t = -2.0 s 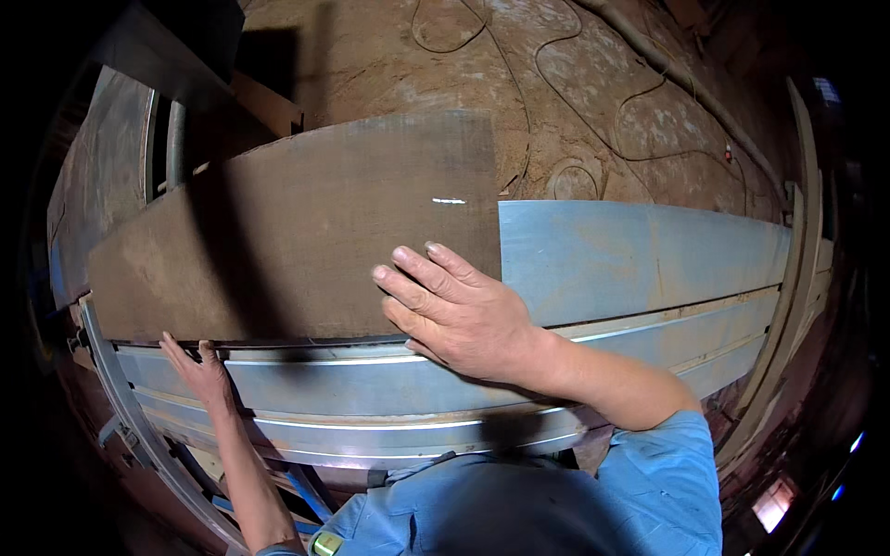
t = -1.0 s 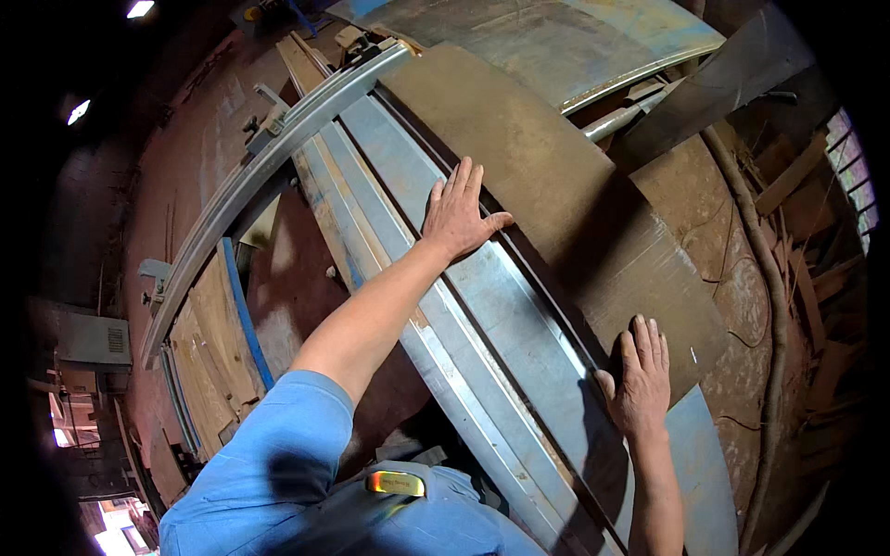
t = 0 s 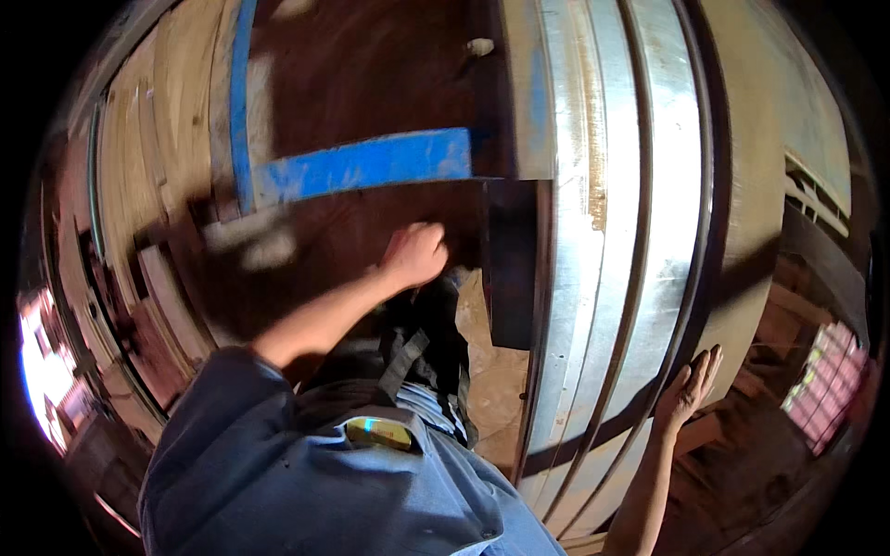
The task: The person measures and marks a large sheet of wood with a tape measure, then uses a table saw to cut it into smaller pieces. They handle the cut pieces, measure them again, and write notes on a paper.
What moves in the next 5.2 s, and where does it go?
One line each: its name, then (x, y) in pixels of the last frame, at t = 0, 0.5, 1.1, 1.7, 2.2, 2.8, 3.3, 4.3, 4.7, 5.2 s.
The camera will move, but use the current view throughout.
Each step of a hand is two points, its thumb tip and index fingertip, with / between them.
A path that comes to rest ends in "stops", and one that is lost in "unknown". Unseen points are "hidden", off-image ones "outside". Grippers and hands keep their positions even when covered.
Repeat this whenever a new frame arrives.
wide brown wooden board: (744, 181) (761, 181) (751, 168) (764, 217) (757, 219) (755, 219) (757, 219) (752, 240) (760, 214) (754, 208)
metal sliding saw table with fence: (619, 222) (619, 222) (619, 222) (619, 222) (619, 222) (642, 263) (645, 261) (629, 298) (644, 269) (638, 268)
left hand: (445, 243)/(437, 242) (484, 224)/(495, 195) (476, 224)/(478, 205) (709, 208)/(740, 171) (692, 193)/(726, 160) (696, 193)/(728, 160) (693, 192)/(727, 157) (699, 164)/(732, 141) (696, 179)/(726, 143) (694, 174)/(725, 139)
right hand: (690, 366)/(710, 348) (695, 367)/(715, 349) (674, 364)/(695, 350) (671, 357)/(700, 345) (670, 358)/(698, 345) (673, 356)/(699, 342) (672, 351)/(696, 340) (676, 368)/(690, 351) (679, 367)/(692, 356) (670, 361)/(685, 350)

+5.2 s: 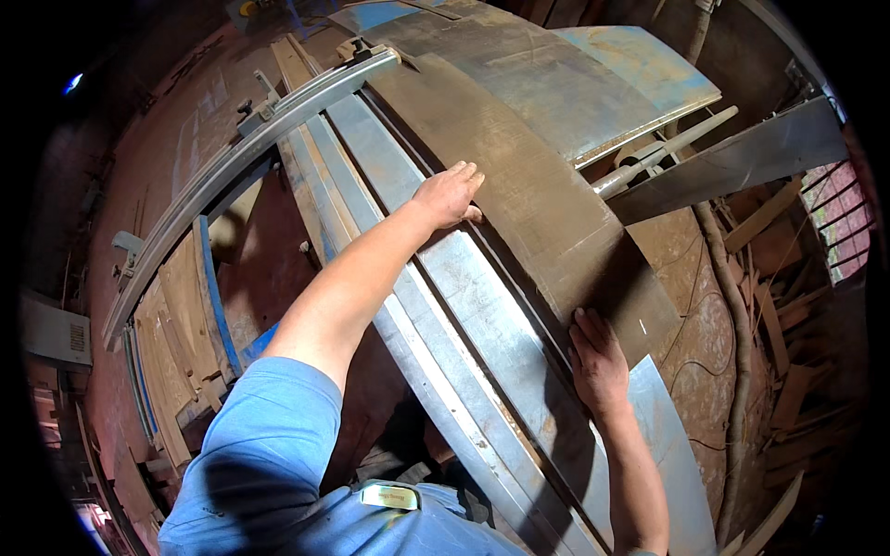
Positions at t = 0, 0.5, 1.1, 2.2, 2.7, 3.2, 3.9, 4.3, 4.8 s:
wide brown wooden board: (521, 188) (526, 186) (523, 192) (527, 225) (532, 228) (526, 231) (540, 241) (548, 251) (544, 252)
metal sliding saw table with fence: (452, 306) (455, 308) (462, 309) (464, 327) (464, 331) (468, 319) (475, 328) stops
left hand: (476, 217)/(479, 174) (479, 217)/(481, 173) (479, 219)/(480, 176) (322, 328)/(301, 298) (329, 315)/(309, 286) (329, 314)/(311, 284) (328, 311)/(309, 283) stops
right hand: (576, 351)/(575, 331) (576, 342)/(575, 328) (573, 341)/(574, 328) (570, 344)/(570, 325) (569, 342)/(570, 321) (570, 340)/(572, 322) stops

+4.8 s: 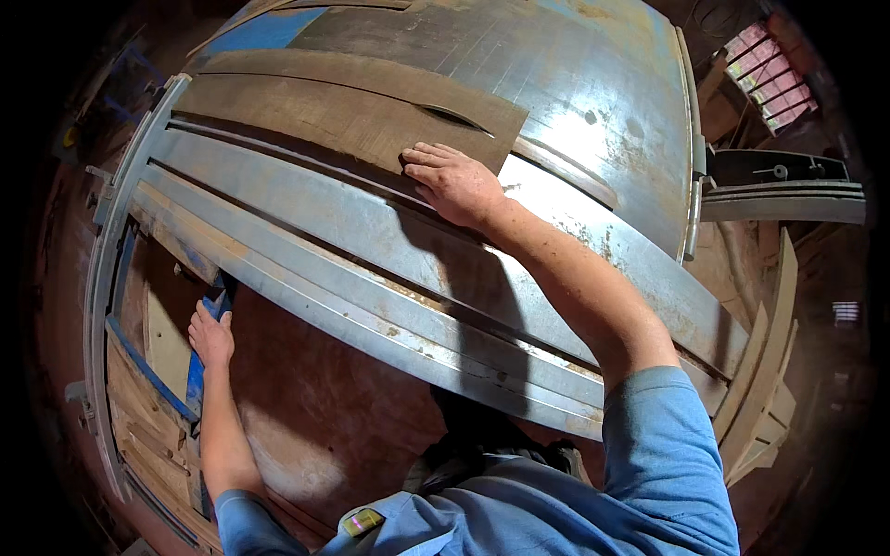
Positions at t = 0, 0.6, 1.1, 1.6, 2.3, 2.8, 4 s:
wide brown wooden board: (341, 122) (330, 121) (298, 125) (274, 236) (263, 254) (263, 249) (275, 249)
metal sliding saw table with fence: (362, 257) (356, 257) (328, 244) (377, 243) (486, 251) stops
left hand: (224, 315)/(197, 301) (226, 316)/(198, 302) (232, 319)/(202, 305) (231, 328)/(205, 306) (281, 287)/(296, 293) (259, 257)/(272, 273) (284, 301)/(307, 305)
right hand: (417, 183)/(408, 168) (418, 198)/(419, 167) (469, 208)/(481, 200) (380, 359)/(383, 355) (496, 444)/(493, 444) (571, 421)/(579, 413) (411, 388)/(406, 370)

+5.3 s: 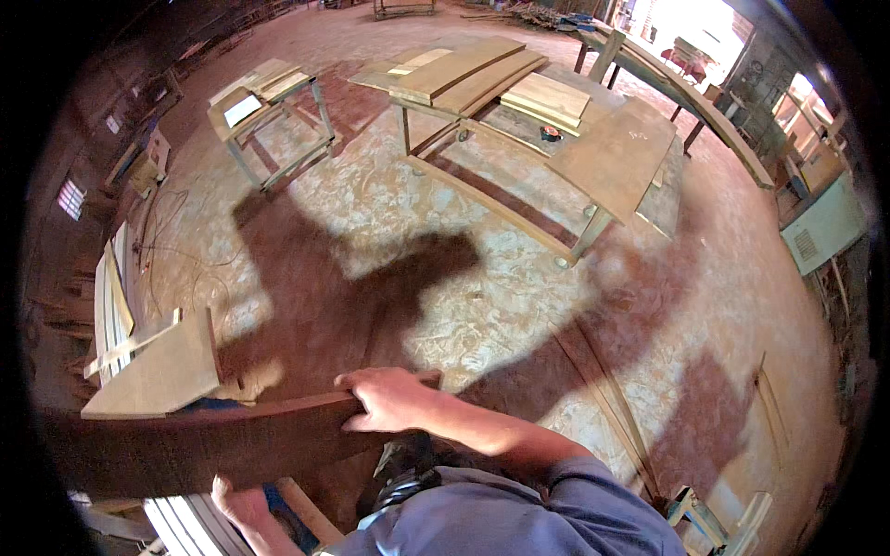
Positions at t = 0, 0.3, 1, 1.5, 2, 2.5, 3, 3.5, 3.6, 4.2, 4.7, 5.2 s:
wide brown wooden board: (209, 448) (242, 157) (481, 98) (489, 78) (488, 81) (502, 80) (502, 80) (502, 80) (502, 80) hidden hidden hidden
left hand: (216, 479)/(222, 457) (245, 252)/(259, 234) (424, 158)/(414, 171) (431, 124)/(436, 126) (436, 118)/(438, 123) (409, 143)/(413, 151) (275, 224)/(278, 226) (287, 224)/(290, 227) (278, 208)/(281, 211) (265, 174)/(267, 179) (259, 183)/(262, 187) (261, 186)/(263, 190)
right hand: (356, 432)/(345, 384) (376, 304)/(381, 290) (467, 138)/(463, 146) (486, 101)/(493, 108) (488, 103)/(498, 114) (529, 80)/(533, 83) (360, 109)/(361, 111) (296, 101)/(298, 100) (287, 99)/(290, 99) (281, 102)/(280, 101) (277, 91)/(277, 92) (266, 95)/(266, 98)

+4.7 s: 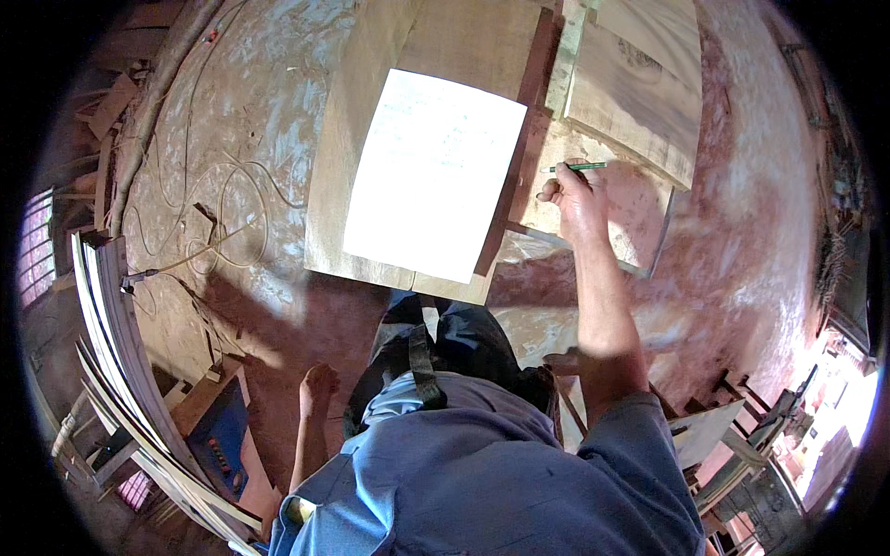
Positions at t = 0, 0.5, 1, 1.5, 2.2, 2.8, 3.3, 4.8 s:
green pen: (578, 167) (538, 173) (532, 163) (518, 165) (518, 162) (516, 161) (580, 176) hidden
left hand: (329, 371)/(330, 370) (328, 379)/(330, 373) (332, 363)/(335, 363) (336, 367)/(339, 367) (333, 372)/(338, 371) (337, 371)/(341, 372) (344, 379)/(345, 377) (415, 454)/(423, 450)
right hand: (561, 165)/(558, 167) (522, 159)/(516, 156) (515, 150)/(510, 147) (497, 154)/(496, 150) (494, 154)/(498, 151) (496, 150)/(500, 147) (566, 178)/(577, 191) (346, 388)/(350, 380)

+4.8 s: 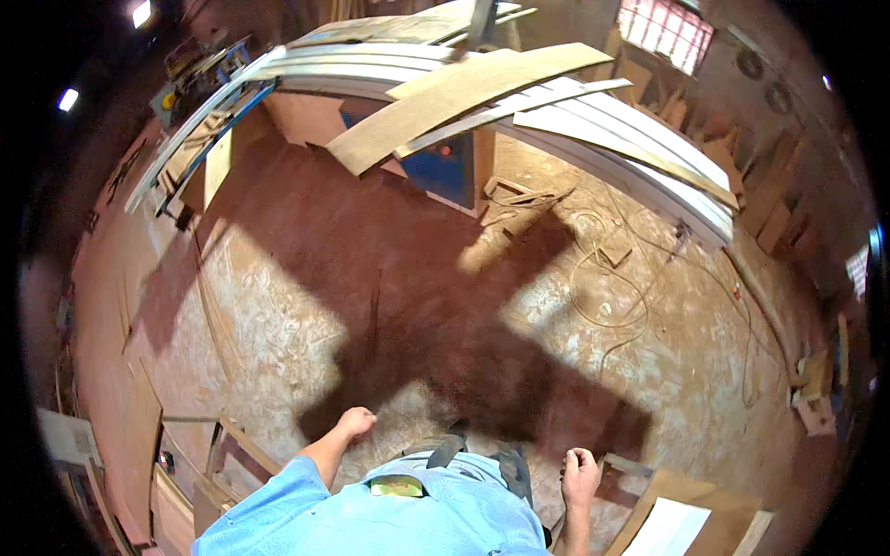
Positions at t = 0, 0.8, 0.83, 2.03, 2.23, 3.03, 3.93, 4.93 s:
narrow brown wooden strip: (382, 33) (382, 33) (382, 33) (382, 33) (382, 33) (382, 33) (382, 33) (367, 85)
left hand: (374, 420)/(373, 427) (377, 344)/(377, 354) (378, 339)/(379, 348) (353, 192)/(358, 198) (349, 200)/(352, 207) (242, 218)/(242, 219) (276, 73)/(277, 66) (320, 47)/(334, 41)
right hand: (570, 454)/(569, 455) (550, 318)/(553, 320) (551, 316)/(555, 318) (432, 244)/(440, 251) (417, 208)/(423, 213) (286, 163)/(292, 164) (352, 110)/(355, 113) (303, 128)/(300, 132)

